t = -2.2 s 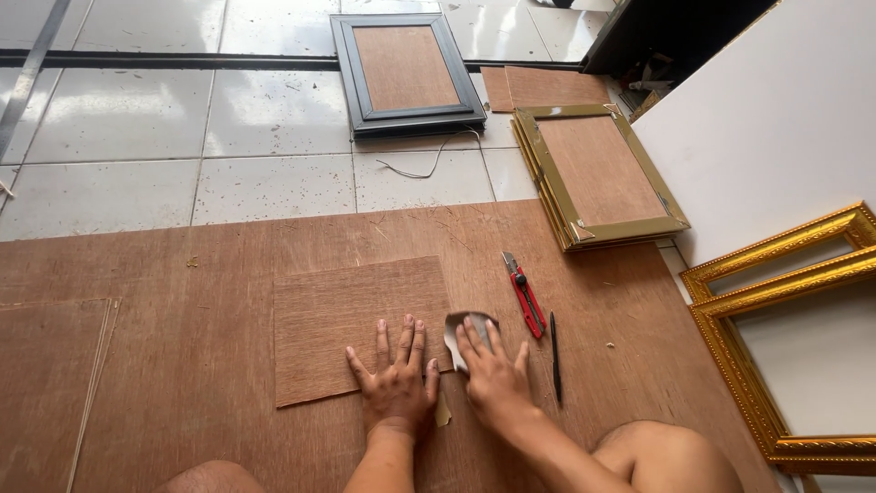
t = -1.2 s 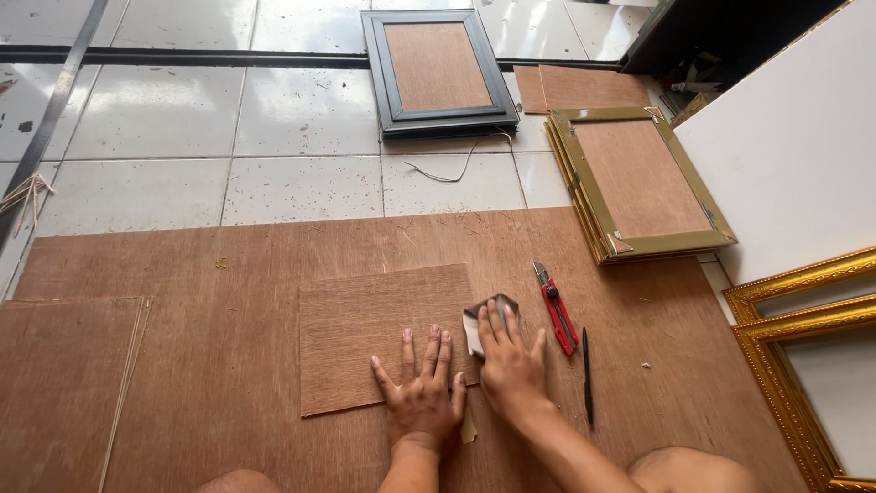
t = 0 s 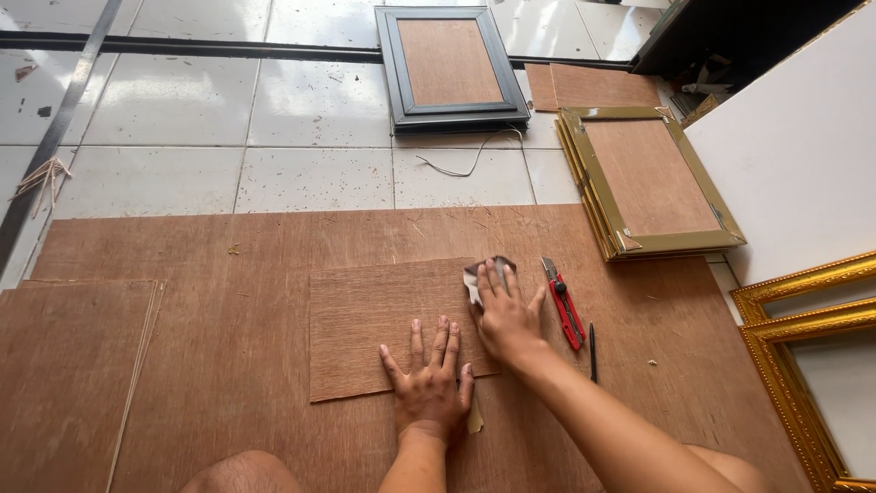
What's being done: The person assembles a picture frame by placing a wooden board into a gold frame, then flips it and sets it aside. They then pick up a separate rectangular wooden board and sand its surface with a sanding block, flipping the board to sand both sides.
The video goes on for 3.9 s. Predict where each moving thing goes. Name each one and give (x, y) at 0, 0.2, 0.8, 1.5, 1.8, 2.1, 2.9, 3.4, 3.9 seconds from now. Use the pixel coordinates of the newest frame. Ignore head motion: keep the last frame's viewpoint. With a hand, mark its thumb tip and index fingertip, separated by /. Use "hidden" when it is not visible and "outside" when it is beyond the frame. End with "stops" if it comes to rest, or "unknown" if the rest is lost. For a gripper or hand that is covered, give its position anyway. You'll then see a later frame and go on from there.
folded piece of sandpaper: (489, 282) (484, 264) (498, 336) (505, 361) (490, 287) (489, 275) (483, 266) (506, 370) (485, 265)
right hand: (489, 310)/(481, 268) (484, 295)/(477, 252) (495, 363)/(491, 318) (505, 397)/(496, 347) (480, 311)/(482, 274) (486, 302)/(478, 264) (488, 287)/(475, 249) (523, 412)/(497, 356) (487, 288)/(476, 249)

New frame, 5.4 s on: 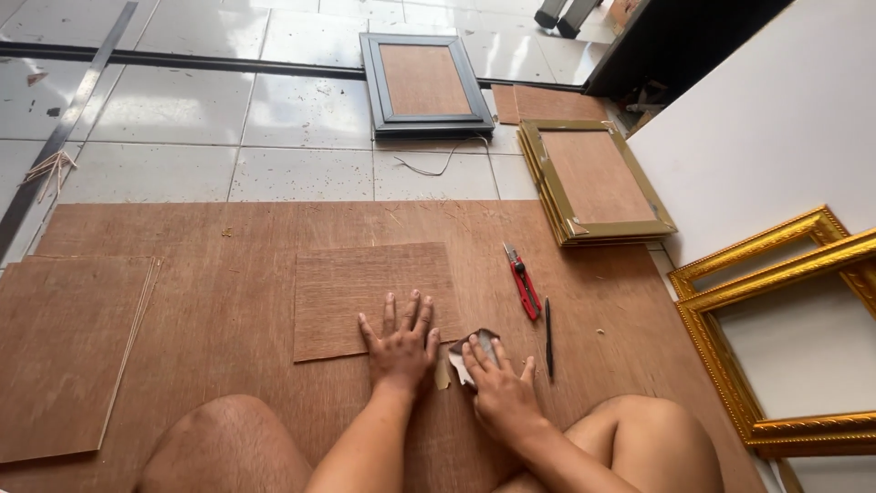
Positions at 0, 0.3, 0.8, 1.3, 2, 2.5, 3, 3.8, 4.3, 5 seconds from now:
small rectangular plywood board: (374, 300) (367, 335) (394, 313) (376, 301) stops
folded piece of sandpaper: (474, 355) (522, 332) (496, 326) (461, 333) (460, 345) (426, 240) (449, 299) (423, 237) (451, 315) (437, 277)
left hand: (439, 332)/(430, 298) (421, 339)/(417, 347) (426, 333)/(422, 300) (420, 318)/(394, 284) stops
right hand: (486, 392)/(464, 347) (524, 338)/(519, 329) (491, 341)/(496, 314) (435, 354)/(444, 323) (448, 374)/(444, 337) (407, 252)/(412, 230) (444, 332)/(438, 292) (398, 249)/(407, 226) (431, 337)/(430, 307) (415, 296)/(416, 267)

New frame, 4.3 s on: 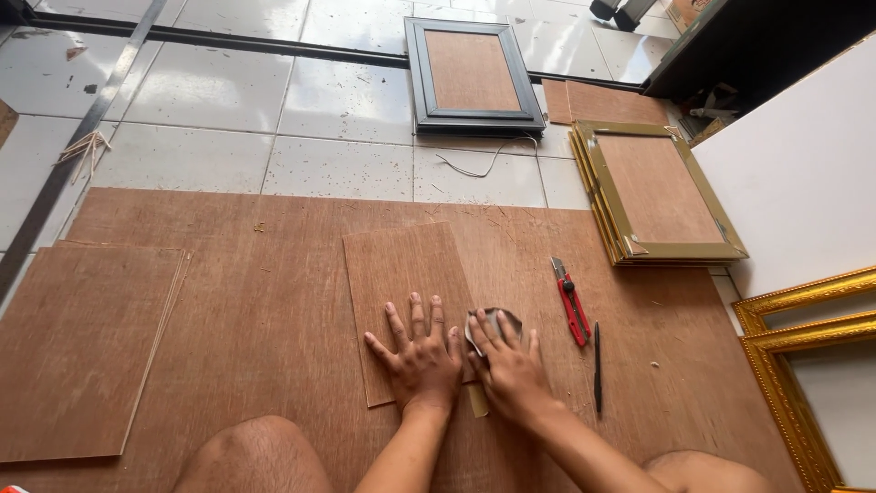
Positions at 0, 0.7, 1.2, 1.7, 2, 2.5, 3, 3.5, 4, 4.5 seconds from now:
folded piece of sandpaper: (491, 330) (479, 288) (482, 299) (470, 261) (504, 376) (509, 388) (501, 366) (462, 237) (486, 309) (501, 364)
right hand: (469, 354)/(469, 319) (454, 307)/(456, 275) (457, 316)/(459, 283) (449, 280)/(448, 252) (508, 424)/(481, 363) (513, 426)/(485, 372) (493, 395)/(479, 350) (438, 245)/(441, 224) (463, 334)/(462, 301) (481, 386)/(476, 351)

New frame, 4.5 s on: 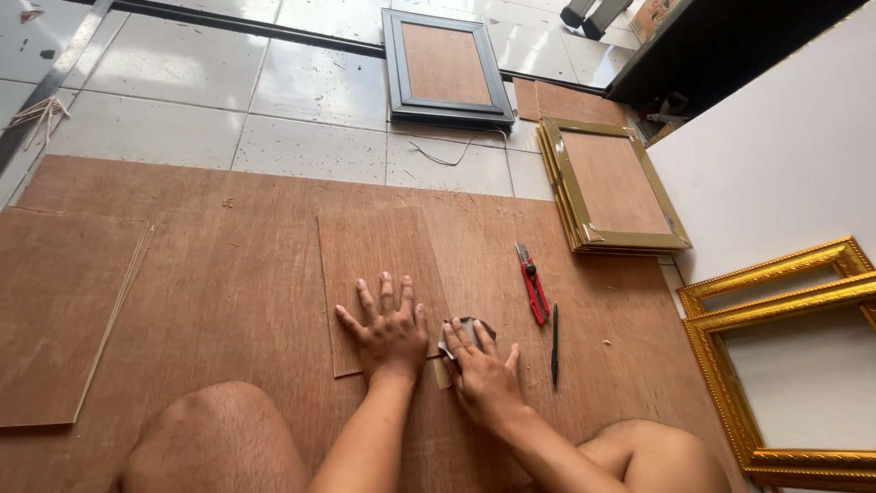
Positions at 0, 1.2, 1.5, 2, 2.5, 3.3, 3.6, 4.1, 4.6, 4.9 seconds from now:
folded piece of sandpaper: (467, 338) (472, 358) (461, 311) (437, 213) (469, 344) (441, 215) (447, 241) (475, 367) (446, 231) (444, 228)
right hand: (447, 359)/(444, 327) (463, 394)/(450, 348) (439, 328)/(439, 300) (416, 224)/(419, 203) (461, 383)/(447, 335) (415, 224)/(421, 203) (423, 254)/(427, 229) (455, 393)/(451, 354) (421, 239)/(427, 220) (420, 239)/(425, 219)

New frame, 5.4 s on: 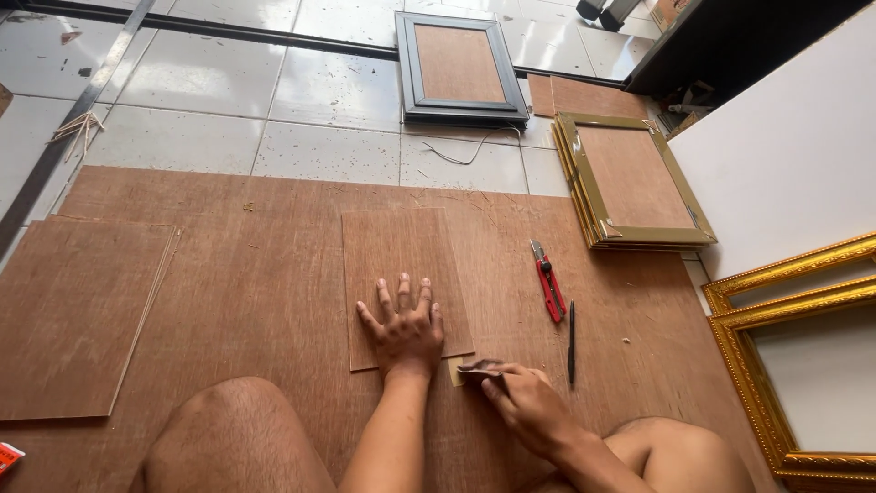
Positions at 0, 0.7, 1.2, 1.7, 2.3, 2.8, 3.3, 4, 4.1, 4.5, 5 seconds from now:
small rectangular plywood board: (402, 283) (400, 308) (381, 289) (375, 297) (369, 296) (425, 335) (421, 346) (414, 320) (413, 321) (412, 327) (382, 321)
folded piece of sandpaper: (482, 371) (538, 276) (535, 292) (484, 307) (478, 306) (497, 295) (514, 287) (483, 343) (485, 346) (455, 225) (528, 300)
left hand: (435, 309)/(426, 284) (456, 323)/(434, 284) (398, 334)/(400, 318) (437, 325)/(421, 283) (386, 353)/(376, 289) (449, 339)/(442, 292) (442, 320)/(435, 254) (450, 297)/(401, 242) (451, 298)/(400, 244) (439, 290)/(401, 237) (461, 305)/(441, 276)
right hand: (481, 382)/(478, 386) (523, 280)/(531, 287) (515, 292)/(522, 305) (478, 318)/(483, 286) (470, 321)/(472, 293) (493, 305)/(495, 289) (510, 294)/(511, 279) (470, 352)/(494, 326) (472, 360)/(494, 333) (442, 228)/(459, 201) (528, 311)/(525, 281)

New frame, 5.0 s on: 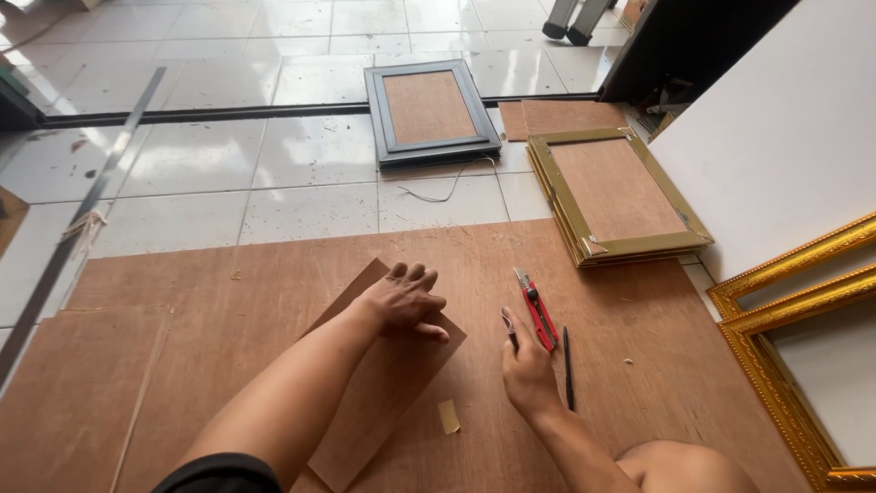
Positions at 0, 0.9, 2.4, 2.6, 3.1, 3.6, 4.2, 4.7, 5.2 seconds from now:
small rectangular plywood board: (370, 367) (341, 355) stops
folded piece of sandpaper: (509, 329) (448, 346) (444, 331) (465, 391) (435, 301) (443, 329) (437, 307) (445, 335) (443, 330)
left hand: (446, 341)/(427, 313) (410, 349)/(392, 308) stops
right hand: (509, 341)/(505, 309) (419, 375)/(424, 336) (421, 362)/(421, 327) (439, 426)/(439, 382) (409, 326)/(413, 295) (418, 359)/(420, 324) (413, 332)/(416, 301) (422, 366)/(422, 332) (418, 354)/(420, 324)

